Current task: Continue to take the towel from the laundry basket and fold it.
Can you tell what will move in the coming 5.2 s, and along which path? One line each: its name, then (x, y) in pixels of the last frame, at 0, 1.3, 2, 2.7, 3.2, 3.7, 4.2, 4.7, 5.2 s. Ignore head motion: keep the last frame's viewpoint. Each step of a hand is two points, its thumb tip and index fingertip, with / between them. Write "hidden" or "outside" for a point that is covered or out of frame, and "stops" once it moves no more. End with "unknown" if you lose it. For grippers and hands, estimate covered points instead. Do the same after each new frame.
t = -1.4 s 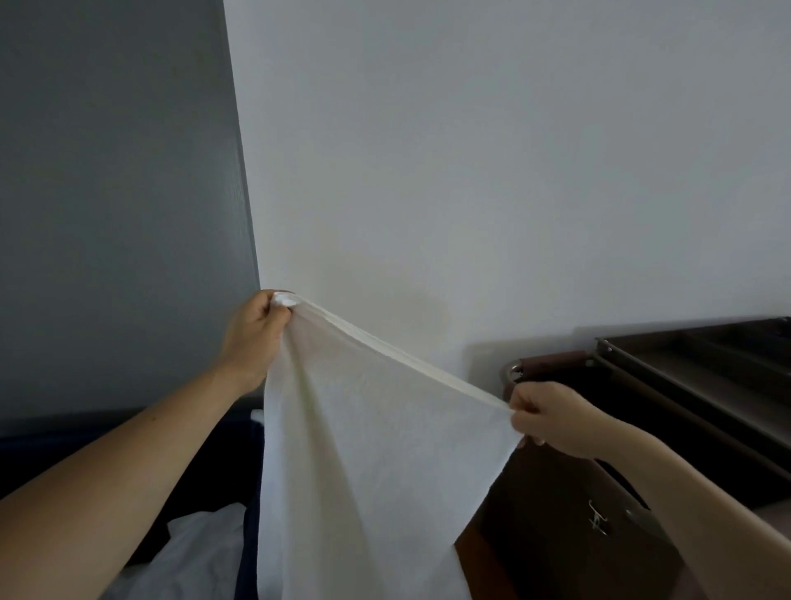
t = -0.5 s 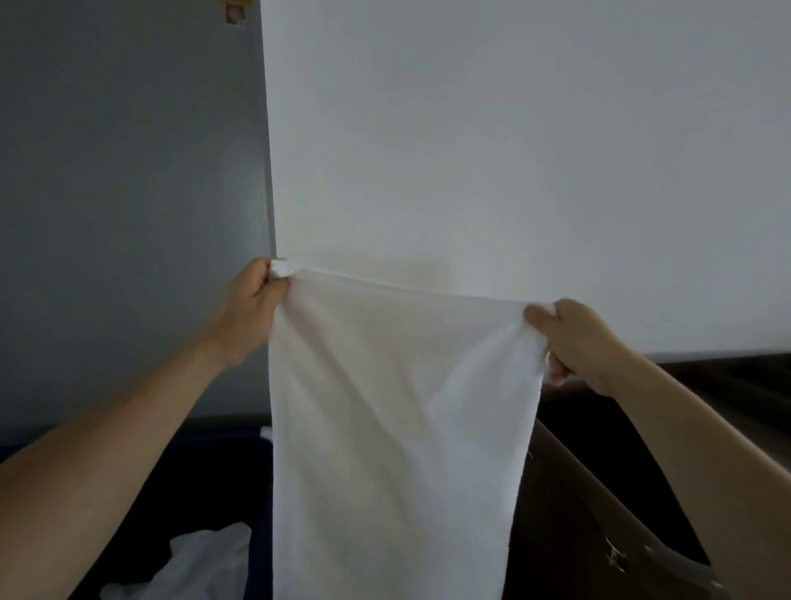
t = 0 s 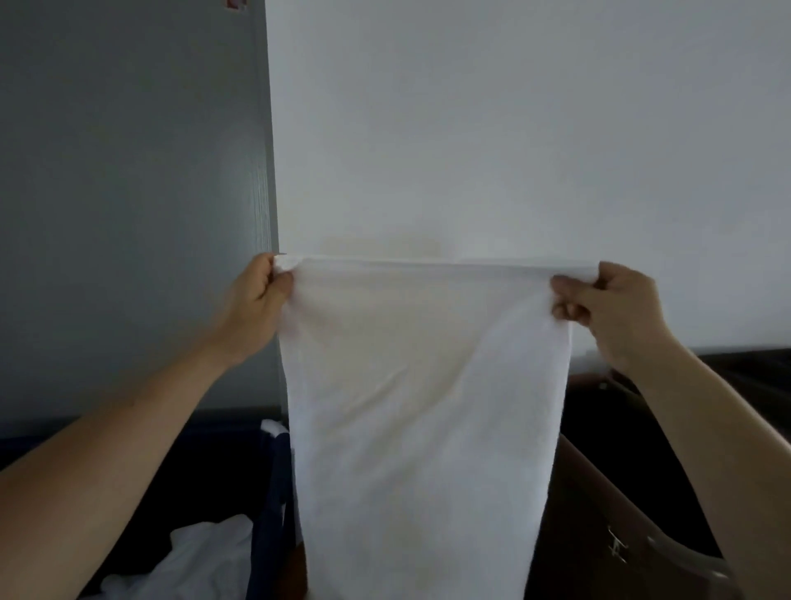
white towel: (426, 427) (422, 389) (412, 525) outside outside outside outside outside outside
left hand: (287, 268)/(291, 272) (313, 225)/(316, 233) (252, 437)/(261, 432) outside (328, 581)/(322, 585) (318, 551)/(321, 555) outside outside outside
right hand: (545, 287)/(559, 288) (540, 251)/(549, 255) (563, 443)/(569, 437) outside (473, 585)/(477, 589) (466, 562)/(468, 567) outside outside outside

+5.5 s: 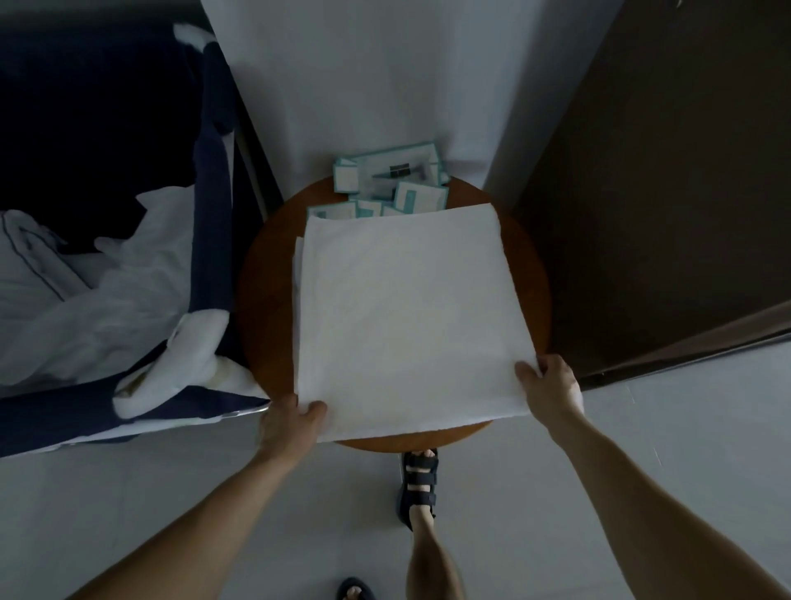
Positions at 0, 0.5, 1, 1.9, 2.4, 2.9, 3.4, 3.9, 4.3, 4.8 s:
white towel: (412, 322) (367, 266) stops
white towel: (124, 291) (124, 291) (124, 291) (124, 291) (175, 269) (99, 239) outside outside hidden (490, 95)
left hand: (323, 399)/(309, 408) (368, 388)/(347, 344) (345, 233)/(319, 188) (69, 274)/(47, 259) (106, 300)/(90, 286) (67, 280)/(47, 234) outside unknown
right hand: (520, 361)/(535, 360) (459, 366)/(477, 327) (396, 261)/(408, 227) (147, 273)/(163, 234) (187, 298)/(190, 272) (116, 263)/(125, 243) outside unknown

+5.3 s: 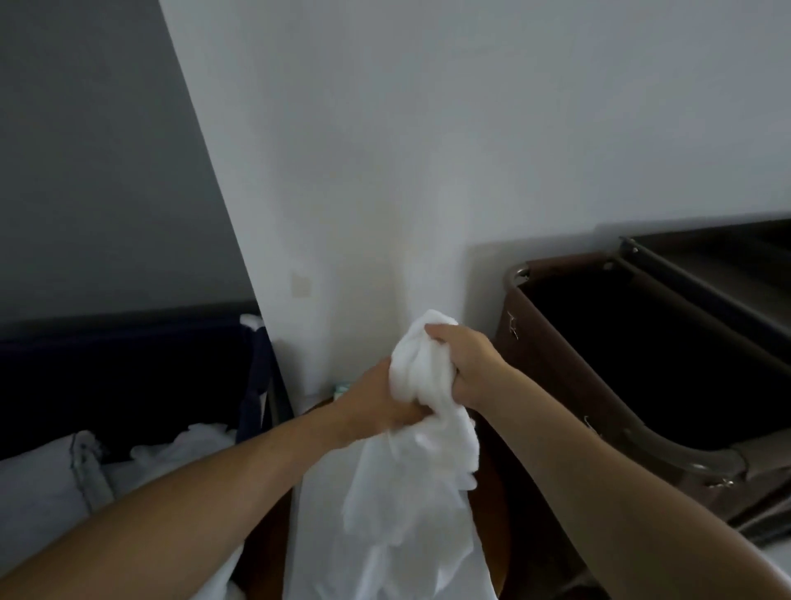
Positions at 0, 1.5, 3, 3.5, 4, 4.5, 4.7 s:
white towel: (414, 458) (409, 420) (368, 454) (359, 441) (378, 412) (397, 400) (426, 376)
left hand: (438, 402)/(427, 367) (383, 377)/(377, 335) (358, 325)/(362, 334) (382, 360)/(370, 371) (334, 299)/(343, 326) (384, 329)/(381, 343) (353, 352)/(348, 368)
right hand: (422, 328)/(419, 338) (421, 295)/(421, 289) (375, 311)/(372, 312) (374, 240)/(385, 256) (440, 258)/(444, 279) (429, 198)/(428, 206) (480, 110)/(475, 121)

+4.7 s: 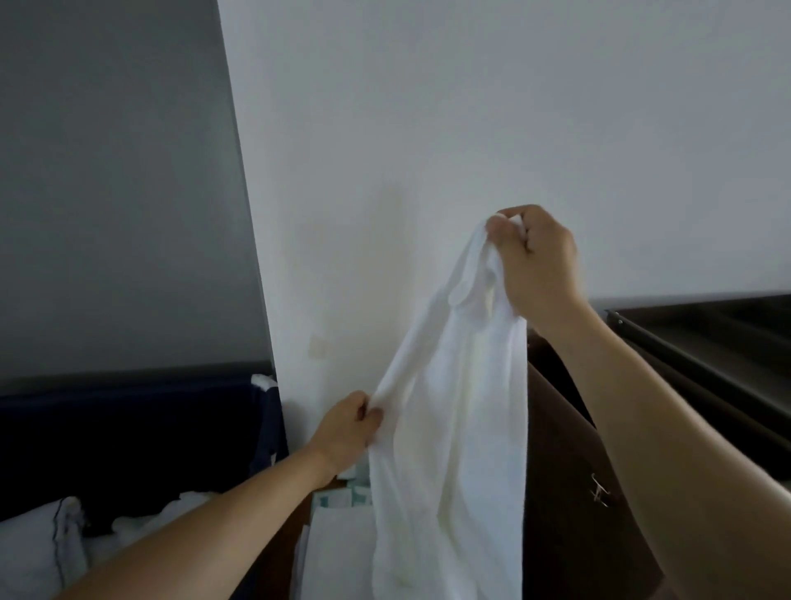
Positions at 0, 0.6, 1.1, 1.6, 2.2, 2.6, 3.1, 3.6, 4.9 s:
white towel: (451, 427) (428, 458) (435, 456) (436, 476) (434, 481) (446, 463) (450, 464) (429, 478) (428, 467)
left hand: (380, 407)/(374, 422) (447, 292)/(440, 313) (394, 364)/(390, 377) (433, 380)/(420, 373) (450, 355)/(439, 355) (417, 330)/(402, 352) (402, 372)/(386, 384) (422, 369)/(406, 379) (394, 325)/(397, 343)
right hand: (497, 217)/(493, 224) (442, 313)/(449, 311) (450, 290)/(461, 303) (461, 326)/(480, 338) (445, 355)/(457, 361) (485, 342)/(494, 336) (498, 310)/(506, 319) (476, 349)/(489, 356) (480, 345)/(481, 326)

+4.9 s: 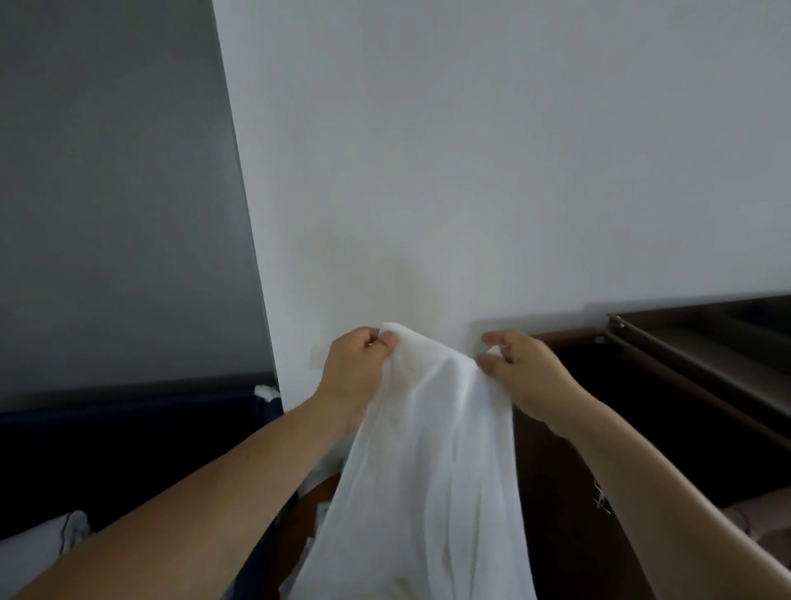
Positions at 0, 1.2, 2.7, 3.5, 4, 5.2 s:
white towel: (426, 476) (414, 495) (389, 430) (377, 446) (386, 445) (375, 422)
left hand: (390, 334)/(394, 353) (402, 360)/(407, 376) (326, 216)/(337, 230) (305, 225)/(318, 242) (301, 233)/(305, 253) (366, 262)/(352, 280)
right hand: (476, 353)/(479, 334) (418, 398)/(424, 383) (470, 387)/(475, 403) (478, 448)/(486, 436) (500, 433)/(494, 445) (467, 399)/(465, 374)

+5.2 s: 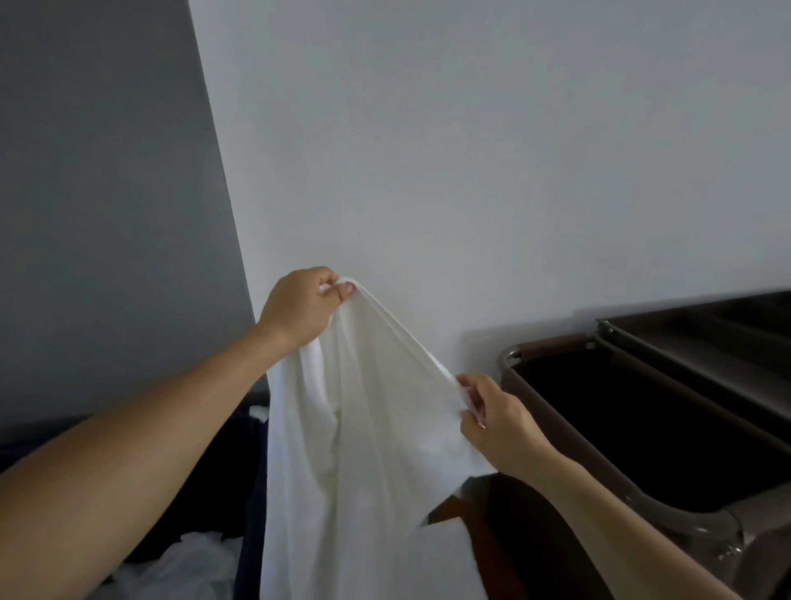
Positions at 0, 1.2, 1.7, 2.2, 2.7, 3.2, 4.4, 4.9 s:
white towel: (365, 439) (373, 459) (373, 458) (378, 456) (390, 488) (400, 506) (367, 475) (358, 439)
left hand: (349, 280)/(337, 298) (322, 307)/(306, 326) (311, 310)/(299, 325) (307, 321)/(295, 336) (356, 357)/(349, 368) (420, 364)/(401, 398) (370, 334)/(349, 354) (331, 273)/(339, 281)
right hand: (456, 412)/(453, 386) (517, 421)/(521, 410) (517, 431)/(522, 450) (536, 397)/(540, 391) (468, 393)/(471, 401) (439, 387)/(439, 394) (450, 416)/(439, 398) (460, 417)/(442, 398)

